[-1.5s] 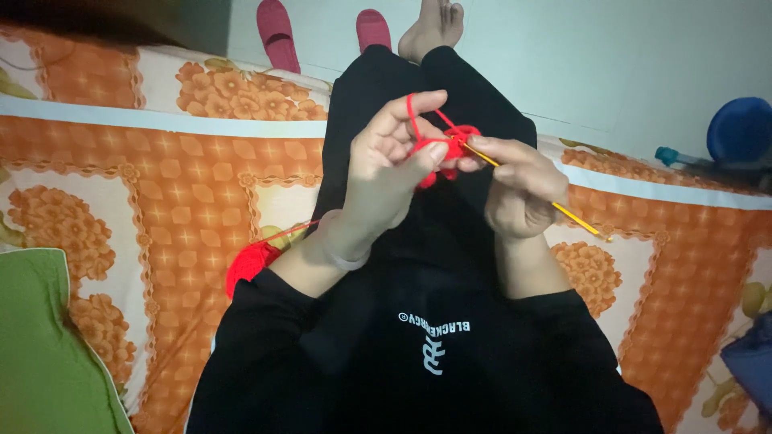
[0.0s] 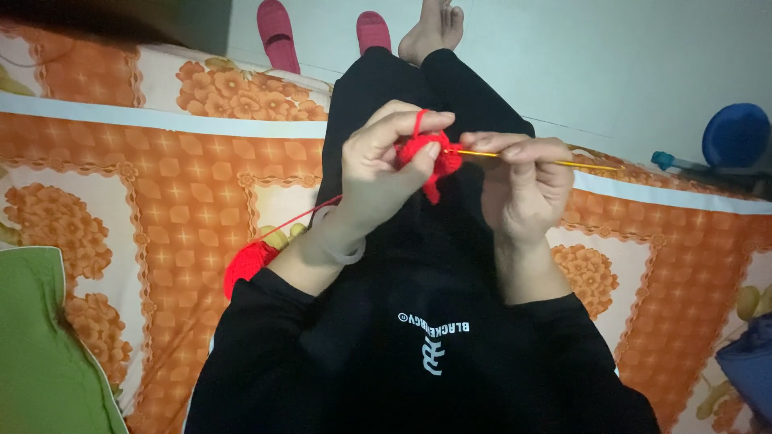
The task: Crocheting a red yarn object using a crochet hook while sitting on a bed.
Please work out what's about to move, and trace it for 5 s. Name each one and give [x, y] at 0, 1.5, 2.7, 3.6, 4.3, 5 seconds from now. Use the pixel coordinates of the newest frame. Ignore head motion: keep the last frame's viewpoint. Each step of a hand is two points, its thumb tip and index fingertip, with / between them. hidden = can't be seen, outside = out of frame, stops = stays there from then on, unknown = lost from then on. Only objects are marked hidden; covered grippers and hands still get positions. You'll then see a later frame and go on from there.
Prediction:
gold crochet hook: [534, 160] [566, 166] [527, 180] [550, 146] [553, 134] [595, 124]
red crocheted piece: [429, 158] [462, 189] [439, 162] [467, 105] [475, 95] [460, 113]
left hand: [439, 146]/[448, 119] [457, 208]/[471, 169] [451, 169]/[443, 106] [483, 114]/[478, 60] [485, 103]/[476, 38] [482, 114]/[492, 55]
right hand: [523, 152]/[508, 158] [547, 169]/[538, 177] [488, 171]/[495, 172] [508, 122]/[521, 123] [509, 114]/[519, 114] [563, 107]/[557, 117]

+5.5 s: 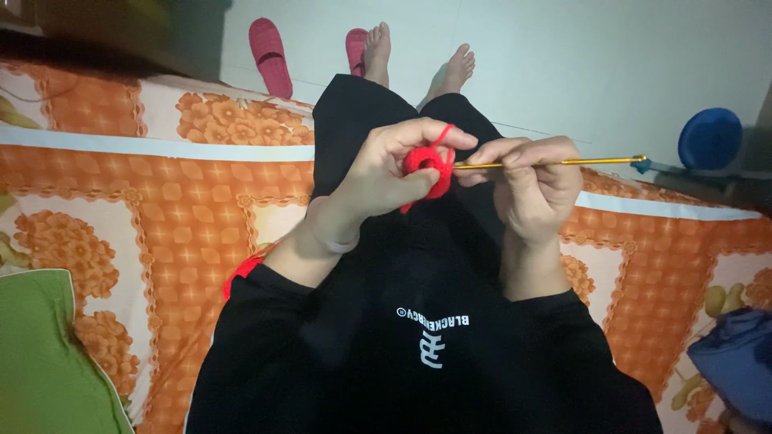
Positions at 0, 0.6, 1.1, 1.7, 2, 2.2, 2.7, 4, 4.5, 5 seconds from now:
gold crochet hook: [549, 164] [544, 185] [516, 133] [522, 132] [550, 125] [563, 128] [563, 134] [520, 163] [513, 162] [508, 157]
red crocheted piece: [427, 171] [421, 168] [437, 162] [441, 153] [460, 165] [472, 154] [469, 159] [444, 192] [437, 181] [428, 178]
left hand: [444, 173]/[467, 138] [440, 167]/[472, 131] [455, 159]/[465, 125] [458, 160]/[461, 114] [432, 190]/[434, 193] [427, 199]/[430, 193] [440, 186]/[455, 179] unknown
right hand: [519, 156]/[515, 164] [503, 168]/[499, 176] [498, 137]/[500, 136] [508, 131]/[503, 126] [532, 127]/[533, 124] [545, 130]/[546, 128] [544, 137]/[542, 136] [500, 176]/[493, 172] [494, 174]/[487, 168] [490, 169]/[484, 164]

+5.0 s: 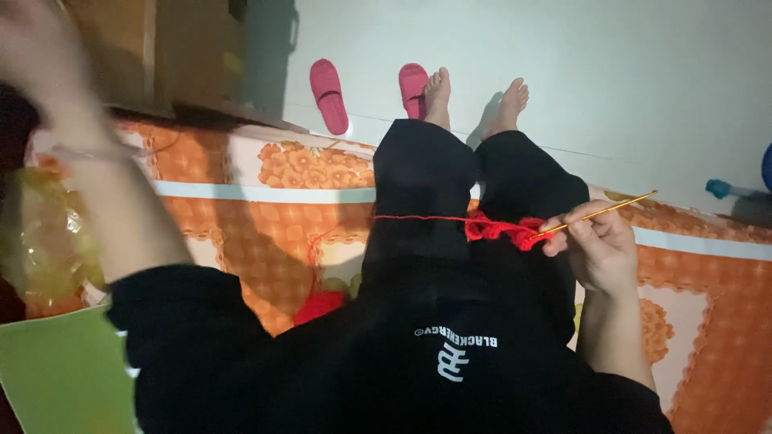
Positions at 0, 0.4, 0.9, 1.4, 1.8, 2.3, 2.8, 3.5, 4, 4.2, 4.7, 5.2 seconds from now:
gold crochet hook: [595, 215] [650, 237] [746, 241] [680, 245] [689, 221] [675, 219] [674, 212] [626, 256] [644, 238] [638, 236] [636, 222] [633, 230]
red crocheted piece: [507, 230] [549, 224] [592, 241] [549, 261] [569, 218] [552, 219] [546, 215] [548, 239] [566, 246] [553, 249] [547, 235] [551, 239]
left hand: [18, 1]/[33, 20] [518, 266]/[542, 213] [553, 260]/[554, 183] [535, 217]/[555, 193] [553, 281]/[529, 277] [549, 248]/[569, 217] [552, 233]/[549, 192] [537, 225]/[512, 165] [550, 231]/[532, 160] [545, 228]/[535, 162] [539, 228]/[522, 164] [547, 235]/[530, 167]
right hand: [575, 225]/[568, 220] [617, 232]/[609, 228] [692, 233]/[683, 229] [635, 248]/[626, 244] [644, 216]/[637, 211] [623, 216]/[617, 211] [632, 211]/[624, 203] [591, 238]/[605, 239] [614, 232]/[623, 226] [610, 233]/[618, 224] [613, 222]/[617, 213] [598, 226]/[608, 222]

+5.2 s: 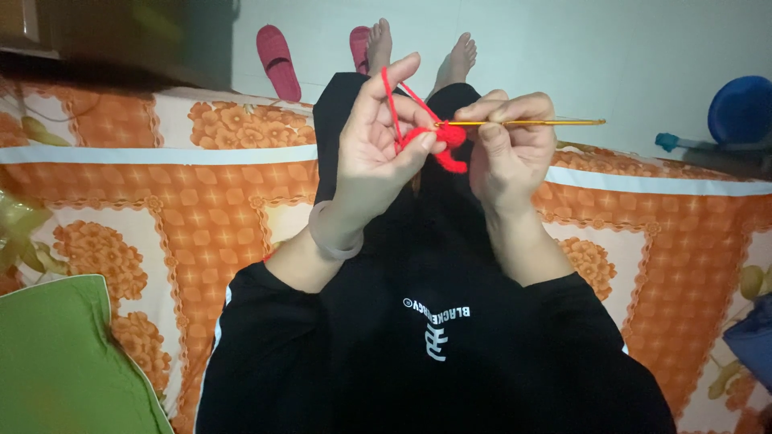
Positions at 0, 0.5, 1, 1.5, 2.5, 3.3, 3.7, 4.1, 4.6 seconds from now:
gold crochet hook: [520, 123] [524, 119] [529, 110] [548, 121] [512, 187] [544, 167] [539, 172] [517, 183] [544, 148]
red crocheted piece: [443, 141] [451, 146] [448, 156] [444, 153] [451, 175] [448, 158] [448, 154] [440, 148] [445, 160]
left hand: [435, 134]/[411, 61] [446, 142]/[424, 62] [433, 133]/[422, 67] [431, 136]/[417, 71] [436, 139]/[428, 78] [443, 138]/[416, 66] [440, 139]/[415, 70] [437, 142]/[405, 73] [442, 143]/[429, 80]
right hand: [487, 123]/[497, 119] [488, 122]/[499, 117] [494, 121]/[502, 115] [502, 128]/[513, 126] [480, 155]/[492, 167] [505, 152]/[511, 151] [498, 157]/[506, 153] [476, 156]/[489, 159] [505, 145]/[519, 145]

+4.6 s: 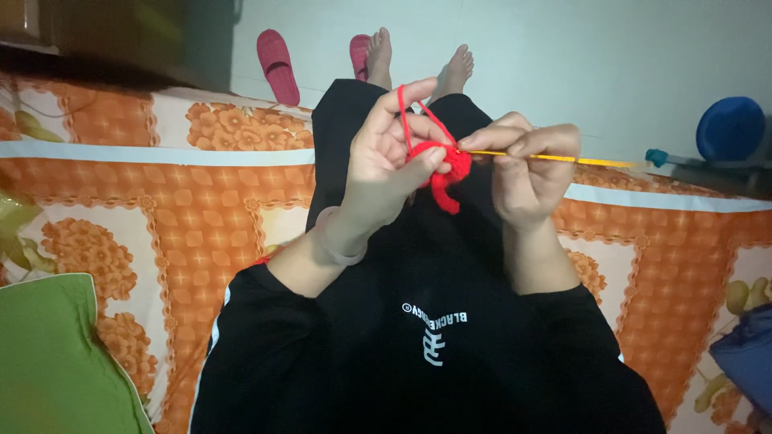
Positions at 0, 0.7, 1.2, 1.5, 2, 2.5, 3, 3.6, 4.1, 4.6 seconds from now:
gold crochet hook: [543, 158] [521, 133] [548, 163] [542, 184] [548, 176] [552, 172] [541, 153] [546, 161] [527, 193] [494, 193]
right hand: [505, 154]/[519, 154] [495, 140]/[504, 137] [495, 154]/[513, 156] [494, 163]/[488, 162] [499, 162]/[511, 166] [503, 157]/[520, 160] [498, 149]/[514, 151] [487, 146]/[504, 152] [476, 158]/[487, 169] [465, 154]/[466, 159]

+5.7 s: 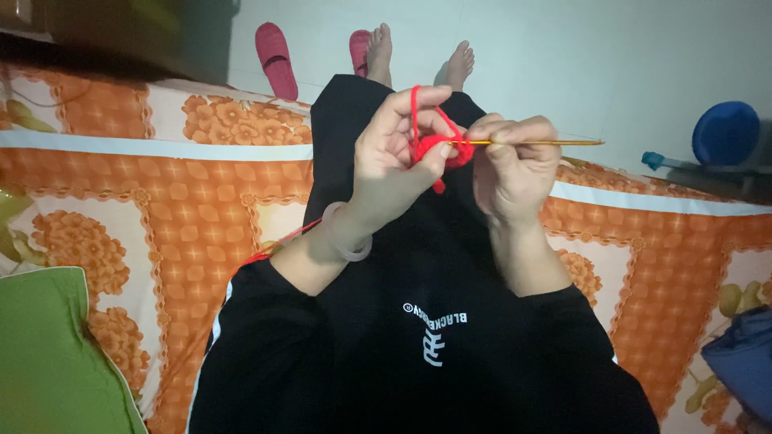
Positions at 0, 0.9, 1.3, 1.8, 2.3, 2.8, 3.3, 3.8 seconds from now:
gold crochet hook: [525, 142] [533, 172] [520, 113] [526, 149] [526, 137] [497, 153] [473, 205] [459, 187]
red crocheted piece: [443, 152] [444, 149] [465, 133] [449, 136] [448, 148] [435, 174] [441, 234] [427, 216]
left hand: [452, 147]/[443, 90] [465, 147]/[454, 113] [463, 127]/[443, 79] [450, 135]/[438, 98] [451, 142]/[441, 89] [444, 155]/[433, 106] [432, 225]/[437, 198] [338, 171]/[345, 152]
right hand: [493, 139]/[500, 141] [484, 145]/[496, 145] [505, 107]/[504, 105] [475, 120]/[490, 120] [468, 123]/[477, 126] [455, 147]/[468, 149] [472, 204]/[465, 201] [454, 189]/[452, 183]

